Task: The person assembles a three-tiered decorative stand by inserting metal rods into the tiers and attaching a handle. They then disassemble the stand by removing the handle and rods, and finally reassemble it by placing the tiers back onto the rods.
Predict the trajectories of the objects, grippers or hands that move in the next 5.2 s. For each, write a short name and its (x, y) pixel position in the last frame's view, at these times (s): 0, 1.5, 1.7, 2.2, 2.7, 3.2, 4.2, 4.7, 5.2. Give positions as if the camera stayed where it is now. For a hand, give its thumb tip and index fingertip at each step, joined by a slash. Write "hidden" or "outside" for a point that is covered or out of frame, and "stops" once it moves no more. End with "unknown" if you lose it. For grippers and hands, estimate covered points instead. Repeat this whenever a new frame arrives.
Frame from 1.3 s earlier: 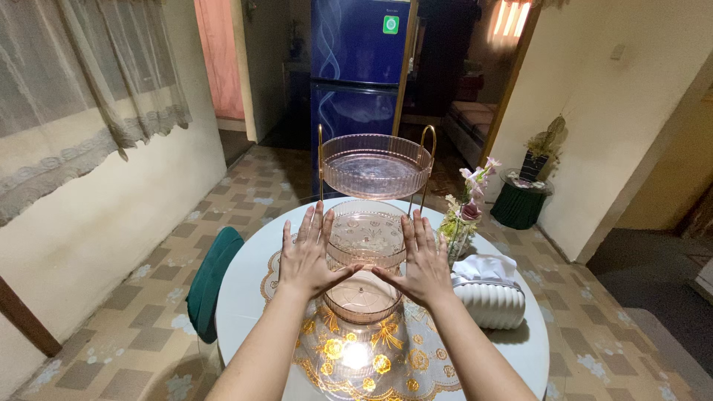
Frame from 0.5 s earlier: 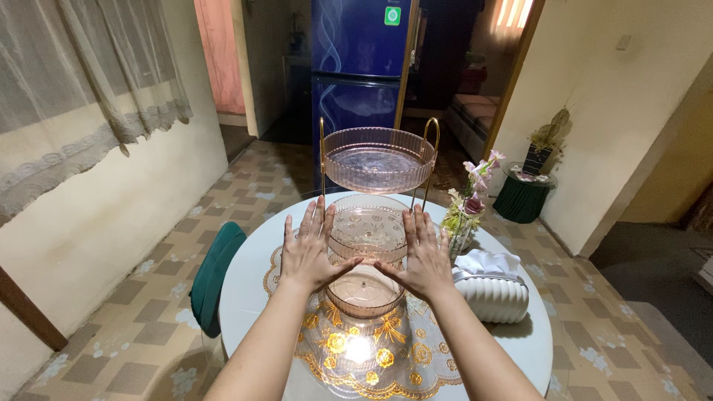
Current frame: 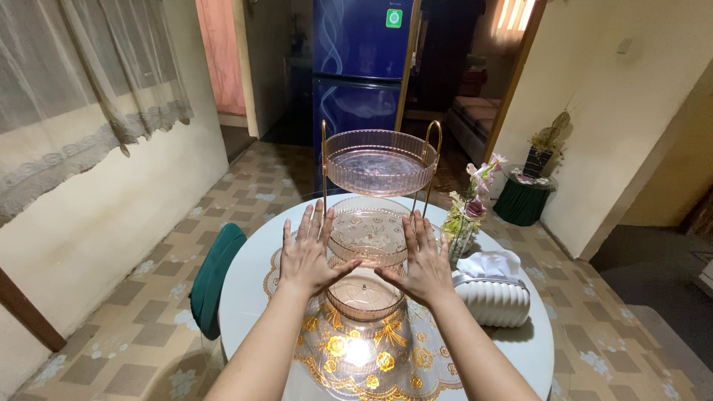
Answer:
pink three-tier stand: (373, 227) (371, 228) (368, 226) (377, 226) (377, 230) (380, 226) (383, 222) (384, 227) (388, 228)
gold U-shaped handle: (435, 133) (436, 135) (435, 144) (339, 134) (384, 117) (440, 127) (434, 122) (455, 146) (461, 145)
gold U-shaped handle: (324, 133) (323, 133) (335, 121) (440, 134) (386, 135) (333, 135) (349, 135) (348, 121) (348, 126)
left hand: (359, 266)/(329, 208) (332, 270)/(302, 225) (331, 272)/(303, 229) (343, 270)/(315, 226) (374, 245)/(335, 193) (355, 178)/(310, 158) (392, 200)/(389, 156) (358, 180)/(375, 164) (381, 216)/(373, 192)
right hand: (376, 273)/(407, 216) (386, 214)/(419, 165) (359, 221)/(379, 173) (376, 259)/(387, 218) (388, 254)/(398, 220) (411, 238)/(423, 204) (413, 194)/(440, 151) (420, 197)/(430, 170) (423, 206)/(445, 177)

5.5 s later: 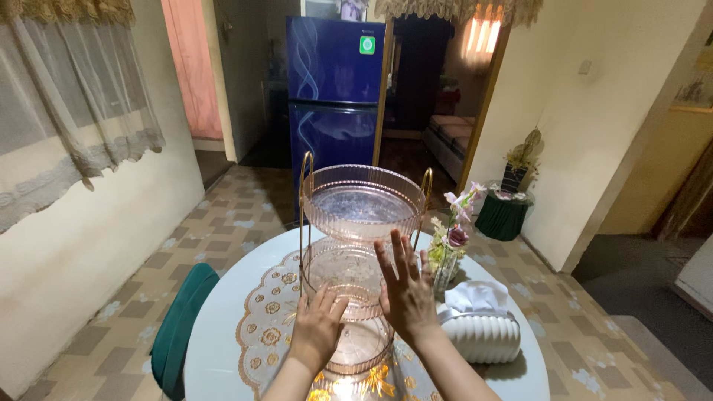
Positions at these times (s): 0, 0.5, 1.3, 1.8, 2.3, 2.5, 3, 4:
pink three-tier stand: (355, 271) (356, 268) (345, 266) (331, 270) stops
gold U-shaped handle: (428, 182) (423, 174) (409, 167) (401, 203) (352, 212) (350, 210) (358, 214) (352, 214)
gold U-shaped handle: (308, 165) (301, 166) (291, 168) (300, 159) (336, 155) (343, 154) (334, 159) (334, 159)
left hand: (343, 324)/(345, 299) (348, 294)/(339, 270) (352, 239)/(322, 213) (301, 202)/(293, 185) (333, 223)/(334, 230) (331, 222)/(333, 235) (334, 227)/(339, 222) (328, 225)/(333, 214)
right hand: (385, 286)/(379, 242) (388, 276)/(393, 230) (382, 223)/(393, 202) (411, 216)/(420, 198) (375, 228)/(379, 232) (374, 227)/(378, 231) (378, 226)/(370, 220) (371, 228)/(362, 227)

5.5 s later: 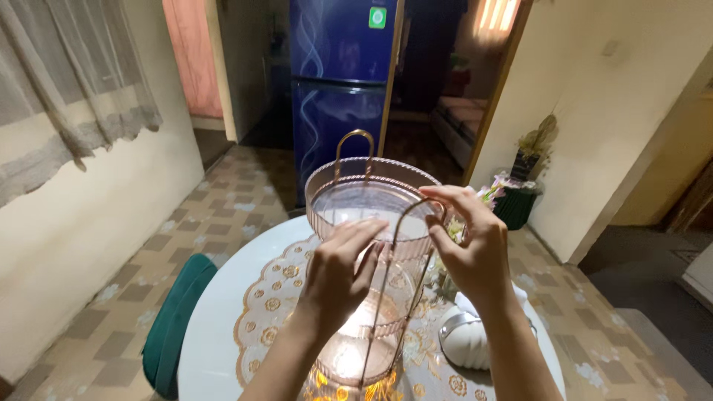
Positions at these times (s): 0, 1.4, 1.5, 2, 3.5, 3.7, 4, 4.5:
gold U-shaped handle: (419, 213) (413, 210) (410, 206) (415, 175) (452, 364) (457, 383) (454, 389) (447, 381)
left hand: (379, 245)/(384, 225) (376, 229)/(378, 225) (369, 225)/(377, 219) (373, 207)/(368, 191) (350, 362)/(326, 314) outside/(315, 363) outside/(300, 381) outside/(300, 380)
right hand: (432, 221)/(427, 191) (424, 231)/(415, 220) (421, 227)/(412, 215) (423, 193)/(419, 182) (462, 378)/(461, 380) (470, 396)/(471, 398) outside (462, 391)/outside

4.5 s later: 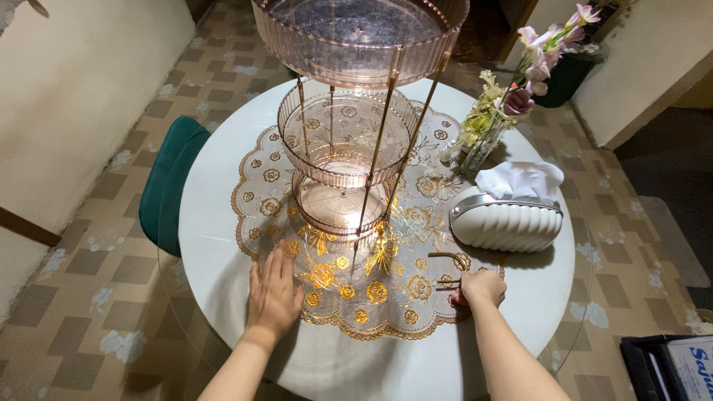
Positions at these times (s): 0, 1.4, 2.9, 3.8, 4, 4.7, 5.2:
pink three-tier stand: (349, 128) (349, 128) (350, 113) (351, 126) (358, 130) stops
gold U-shaped handle: (451, 265) (506, 320) stops
left hand: (300, 288)/(291, 254) (295, 152)/(239, 109) (330, 26)/outside (298, 10)/outside outside/(332, 2) outside outside
right hand: (465, 273)/(465, 284) (472, 196)/(491, 171) (387, 34)/outside (406, 29)/(419, 10) (385, 12)/(408, 16) (427, 5)/outside (434, 4)/outside

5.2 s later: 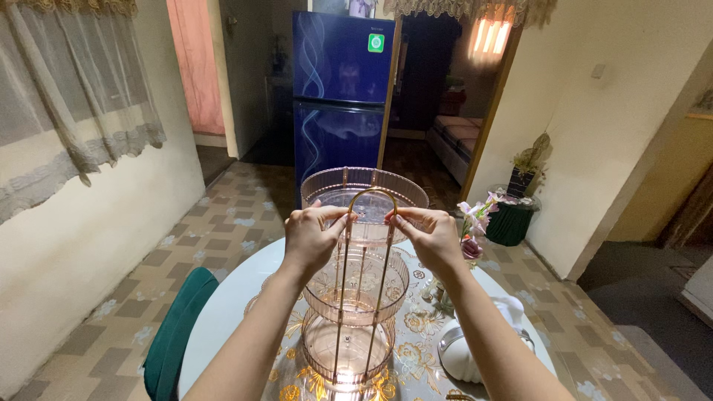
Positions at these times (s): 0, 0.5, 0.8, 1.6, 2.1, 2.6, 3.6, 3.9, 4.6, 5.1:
left hand: (349, 212)/(352, 215) (344, 208)/(353, 212) (348, 209)/(352, 209) (345, 211)/(347, 210) (354, 217)/(350, 211) (348, 212)/(350, 214) (338, 205)/(341, 203) (346, 194)/(346, 203) (344, 205)/(353, 202) (341, 210)/(349, 206)
right hand: (394, 219)/(389, 212) (390, 215)/(386, 212) (390, 216)/(385, 211) (387, 217)/(381, 217) (389, 216)/(378, 203) (391, 212)/(387, 219) (384, 200)/(376, 201) (385, 191)/(384, 192) (392, 205)/(381, 207) (391, 211)/(383, 210)

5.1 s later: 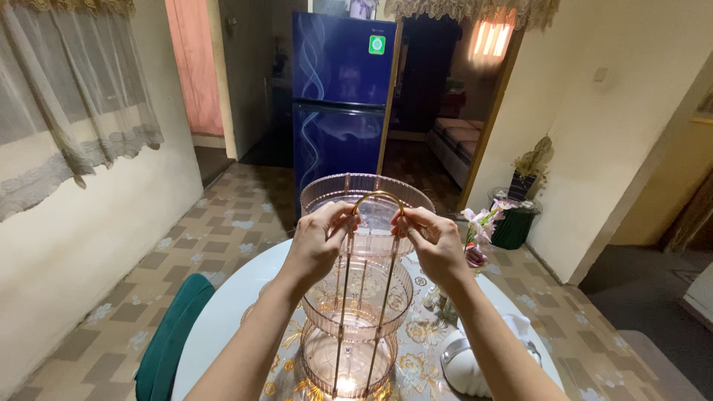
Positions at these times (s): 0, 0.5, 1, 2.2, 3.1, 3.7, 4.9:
gold U-shaped handle: (379, 205) (379, 206) (385, 205) (377, 267) (459, 377) outside outside
left hand: (349, 221)/(357, 217) (355, 228)/(359, 220) (356, 225)/(362, 226) (347, 278)/(348, 273) (341, 356)/(335, 347) outside outside
right hand: (400, 223)/(392, 221) (397, 232)/(392, 221) (406, 228)/(400, 224) (409, 299)/(403, 284) (473, 392)/(481, 387) outside outside

